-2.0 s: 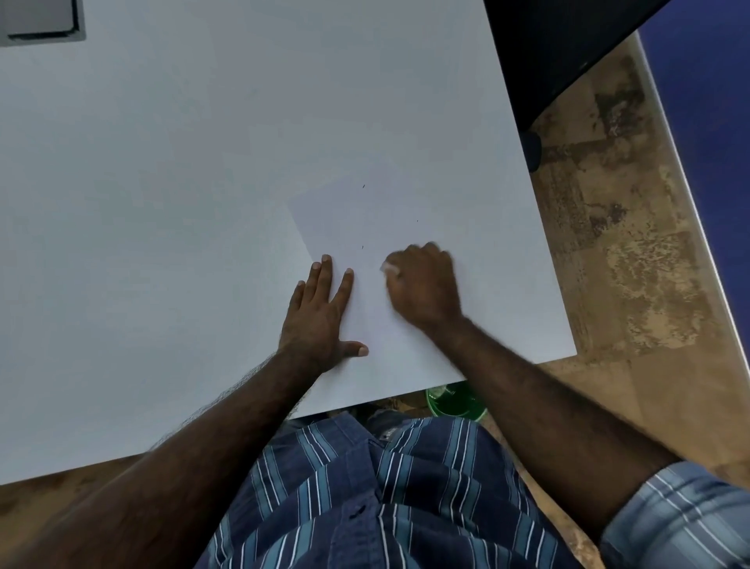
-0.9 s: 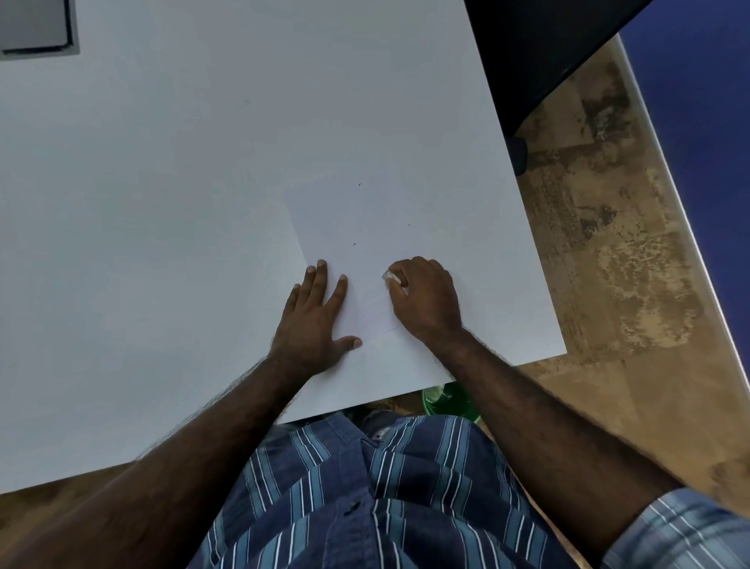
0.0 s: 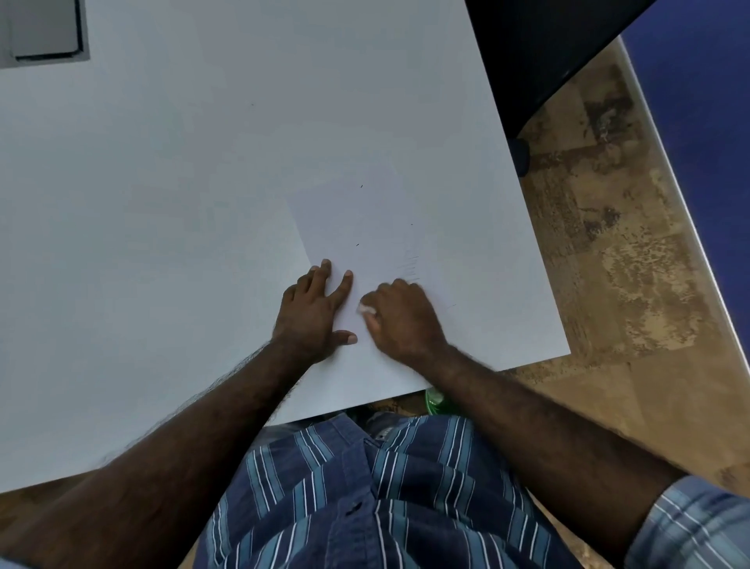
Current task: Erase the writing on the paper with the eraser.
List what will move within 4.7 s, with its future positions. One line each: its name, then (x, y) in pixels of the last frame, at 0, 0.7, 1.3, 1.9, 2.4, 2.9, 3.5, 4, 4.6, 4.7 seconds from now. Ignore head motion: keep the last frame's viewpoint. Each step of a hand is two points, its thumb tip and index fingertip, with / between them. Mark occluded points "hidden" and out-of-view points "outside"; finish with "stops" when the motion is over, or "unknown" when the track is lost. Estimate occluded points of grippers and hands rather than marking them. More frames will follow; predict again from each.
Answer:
small white eraser: (366, 310) (380, 285) (353, 322) (392, 288) (393, 288) (368, 306) (380, 304) (379, 296) (374, 318) (393, 303)
right hand: (369, 311)/(366, 308) (387, 285)/(386, 288) (357, 325)/(356, 320) (402, 289)/(401, 293) (402, 287)/(399, 289) (373, 304)/(369, 305) (384, 305)/(382, 304) (385, 297)/(382, 296) (376, 321)/(375, 315) (396, 306)/(398, 304)

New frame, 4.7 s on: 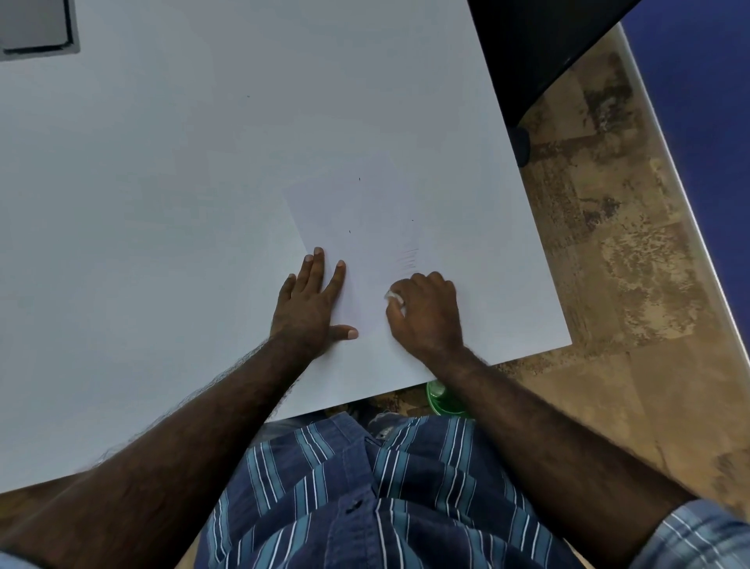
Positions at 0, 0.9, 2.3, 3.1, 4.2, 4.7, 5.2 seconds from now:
small white eraser: (394, 297) (400, 299) (424, 291) (393, 317) (401, 287) (393, 286) (387, 290)
left hand: (359, 328)/(338, 257) (359, 328)/(338, 257) (370, 332)/(371, 262) (369, 331)/(371, 260) (368, 330)/(366, 255) (369, 331)/(369, 250) (368, 333)/(369, 249)
right hand: (397, 300)/(399, 298) (404, 299)/(405, 301) (428, 294)/(429, 294) (396, 319)/(395, 317) (403, 289)/(405, 288) (397, 287)/(397, 285) (388, 292)/(389, 289)

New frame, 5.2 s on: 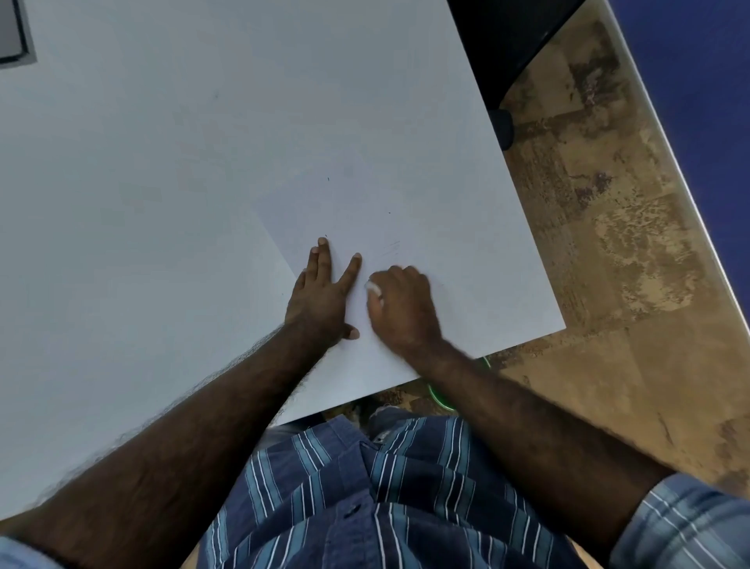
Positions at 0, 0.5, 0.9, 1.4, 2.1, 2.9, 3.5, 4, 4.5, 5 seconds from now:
small white eraser: (374, 287) (362, 294) (378, 273) (363, 284) (396, 248) (383, 251) (389, 235) (378, 242) (397, 226) (394, 284)
left hand: (358, 333)/(353, 247) (358, 333)/(352, 247) (358, 333)/(349, 245) (359, 333)/(345, 244) (358, 333)/(345, 243) (358, 333)/(345, 243) (358, 332)/(344, 244) (358, 332)/(344, 243) (359, 332)/(345, 243) (378, 310)/(364, 236)
right hand: (375, 290)/(376, 286) (363, 294)/(364, 289) (381, 275)/(382, 274) (363, 284)/(365, 282) (402, 251)/(403, 254) (387, 253)/(387, 255) (397, 236)/(398, 243) (385, 244)/(384, 249) (398, 229)/(400, 231) (396, 285)/(396, 285)

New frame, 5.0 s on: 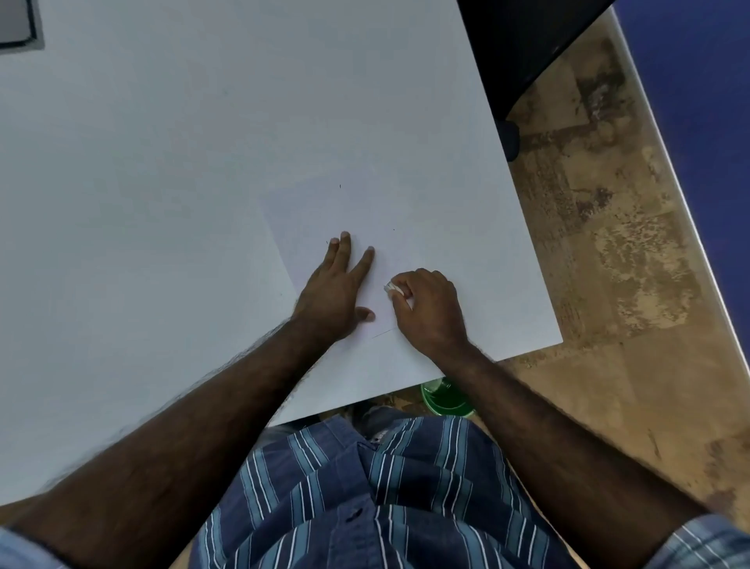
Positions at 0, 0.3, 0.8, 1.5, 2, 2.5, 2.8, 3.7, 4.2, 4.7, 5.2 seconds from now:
small white eraser: (394, 290) (390, 290) (394, 272) (399, 257) (402, 246) (416, 302) (394, 318) (404, 308) (399, 302) (396, 297) (394, 293)
left hand: (376, 316)/(366, 241) (376, 318)/(367, 241) (376, 325)/(374, 237) (375, 327)/(373, 237) (375, 328)/(373, 238) (384, 322)/(375, 239) stops
right hand: (395, 291)/(396, 291) (394, 291)/(393, 289) (403, 274)/(399, 273) (406, 259)/(405, 258) (413, 249)/(409, 250) (418, 305)/(420, 299) (397, 320)/(397, 315) (404, 309)/(406, 303) (402, 305)/(402, 300) (397, 299)/(398, 294) (398, 294)/(396, 292)

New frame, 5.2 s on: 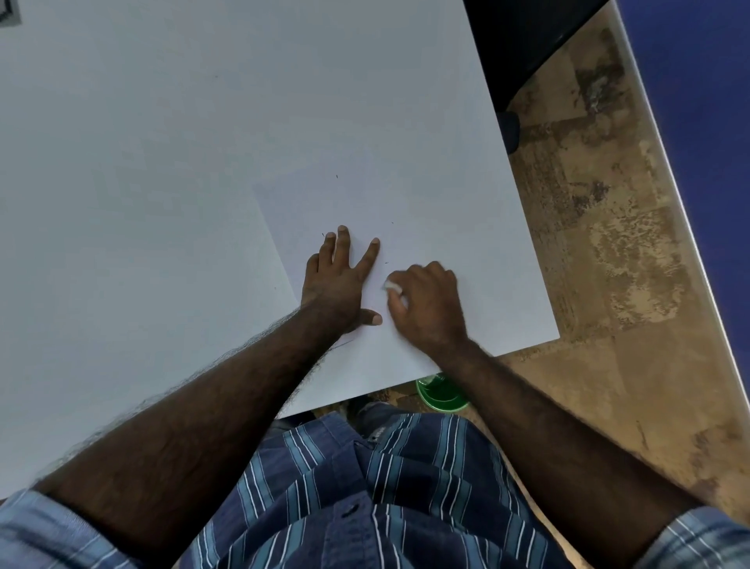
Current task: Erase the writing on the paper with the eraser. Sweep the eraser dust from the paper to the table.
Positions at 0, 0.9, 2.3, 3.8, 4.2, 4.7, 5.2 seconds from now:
small white eraser: (391, 287) (401, 300) (391, 272) (378, 219) (387, 290) (389, 240) (404, 253)
left hand: (386, 317)/(373, 233) (386, 317)/(374, 232) (383, 316)/(368, 229) (375, 287)/(359, 224) (374, 288)/(358, 224) (373, 288)/(360, 225) (414, 259)/(407, 239)
right hand: (395, 289)/(393, 286) (404, 303)/(403, 299) (399, 274)/(398, 271) (388, 224)/(385, 223) (394, 292)/(393, 288) (393, 235)/(392, 241) (407, 265)/(399, 260)

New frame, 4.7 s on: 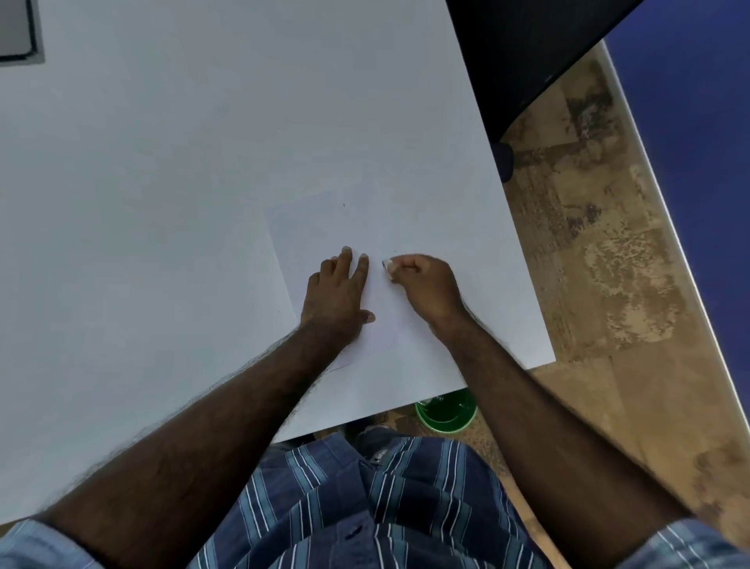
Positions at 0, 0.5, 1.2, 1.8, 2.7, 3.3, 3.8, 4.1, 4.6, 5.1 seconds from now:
small white eraser: (388, 266) (403, 280) (405, 295) (410, 284) (404, 279) (414, 282) (409, 278) (364, 288) (244, 237) hidden
left hand: (373, 312)/(360, 252) (412, 286)/(406, 267) (404, 275)/(405, 289) (400, 270)/(407, 287) (387, 268)/(395, 287) (399, 289)/(391, 294) (363, 278)/(367, 269) (361, 282)/(365, 276) (243, 238)/(250, 236) (275, 266)/(273, 238)
right hand: (392, 262)/(391, 267) (405, 291)/(397, 287) (404, 292)/(400, 299) (411, 288)/(403, 280) (403, 283)/(393, 279) (418, 285)/(422, 279) (410, 281)/(418, 269) (379, 290)/(381, 272) (354, 317)/(351, 293) (332, 319)/(328, 301)

